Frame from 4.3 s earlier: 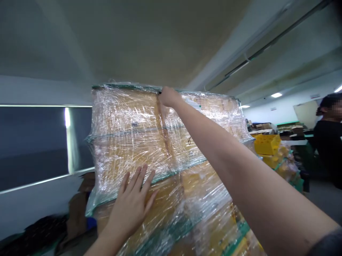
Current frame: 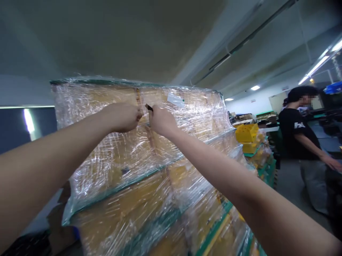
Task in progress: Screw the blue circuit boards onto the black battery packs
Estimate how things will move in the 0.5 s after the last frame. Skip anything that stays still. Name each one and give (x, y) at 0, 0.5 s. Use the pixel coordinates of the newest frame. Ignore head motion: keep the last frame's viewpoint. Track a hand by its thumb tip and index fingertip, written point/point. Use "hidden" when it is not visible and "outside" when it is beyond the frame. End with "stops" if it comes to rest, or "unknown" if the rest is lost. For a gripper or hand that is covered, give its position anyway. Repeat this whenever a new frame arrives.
black utility knife: (150, 109) (166, 143)
left hand: (139, 121)/(136, 124) (147, 113)/(138, 108)
right hand: (151, 114)/(153, 117) (167, 145)/(168, 147)

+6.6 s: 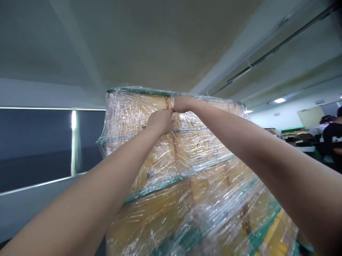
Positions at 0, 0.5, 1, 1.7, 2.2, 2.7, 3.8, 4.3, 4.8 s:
black utility knife: hidden hidden (175, 114) (179, 116) (185, 119) (189, 123) (192, 160) (185, 143) (196, 155)
clear plastic stretch wrap: (184, 174) (185, 175) (185, 174) (187, 174) (187, 174) (189, 174) (190, 179) (192, 182) (193, 184)
left hand: (174, 121)/(172, 115) (173, 122)/(172, 114) (172, 123)/(172, 115) (173, 125)/(169, 123) (177, 130)/(171, 128) (180, 134)/(172, 132) (182, 149)/(178, 144) (182, 155)/(177, 150) (184, 160)/(179, 156)

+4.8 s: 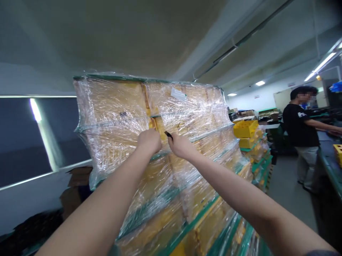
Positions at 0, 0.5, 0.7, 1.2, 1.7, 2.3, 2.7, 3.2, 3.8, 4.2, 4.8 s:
black utility knife: (169, 136) (178, 159) (171, 142) (181, 165) (179, 173) (176, 179) (176, 159) (186, 187) (188, 200) (183, 198) (187, 212)
clear plastic stretch wrap: (168, 158) (170, 159) (169, 160) (173, 160) (176, 163) (175, 161) (181, 154) (181, 160) (183, 164) (182, 165) (184, 166)
left hand: (159, 141)/(156, 138) (162, 151)/(160, 148) (163, 152)/(160, 150) (166, 158)/(163, 156) (165, 163)/(164, 162) (166, 167)/(165, 169) (170, 170)/(169, 171) (172, 173)/(170, 172) (171, 187)/(170, 187) (172, 190)/(170, 194) (175, 198)/(174, 195)
right hand: (169, 136)/(171, 139) (178, 161)/(180, 163) (171, 145)/(173, 147) (182, 166)/(183, 168) (178, 176)/(181, 178) (178, 182)/(179, 183) (176, 166)/(179, 167) (186, 189)/(188, 191) (188, 201)/(191, 203) (184, 200)/(186, 200) (188, 210)/(189, 211)

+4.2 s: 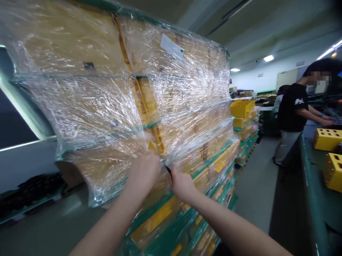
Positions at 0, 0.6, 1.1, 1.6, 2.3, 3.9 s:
black utility knife: (169, 171) (173, 182) (174, 174) (170, 165) (186, 213) (203, 246)
clear plastic stretch wrap: (170, 139) (173, 140) (173, 139) (174, 138) (175, 142) (178, 143)
left hand: (157, 163)/(154, 167) (160, 171)/(159, 167) (161, 172)/(158, 175) (163, 176)/(162, 174) (153, 204)/(154, 207) (180, 235)/(175, 235)
right hand: (170, 172)/(172, 172) (173, 181)/(175, 181) (176, 188)/(177, 183) (173, 174)/(174, 172) (187, 213)/(187, 213) (200, 250)/(201, 245)

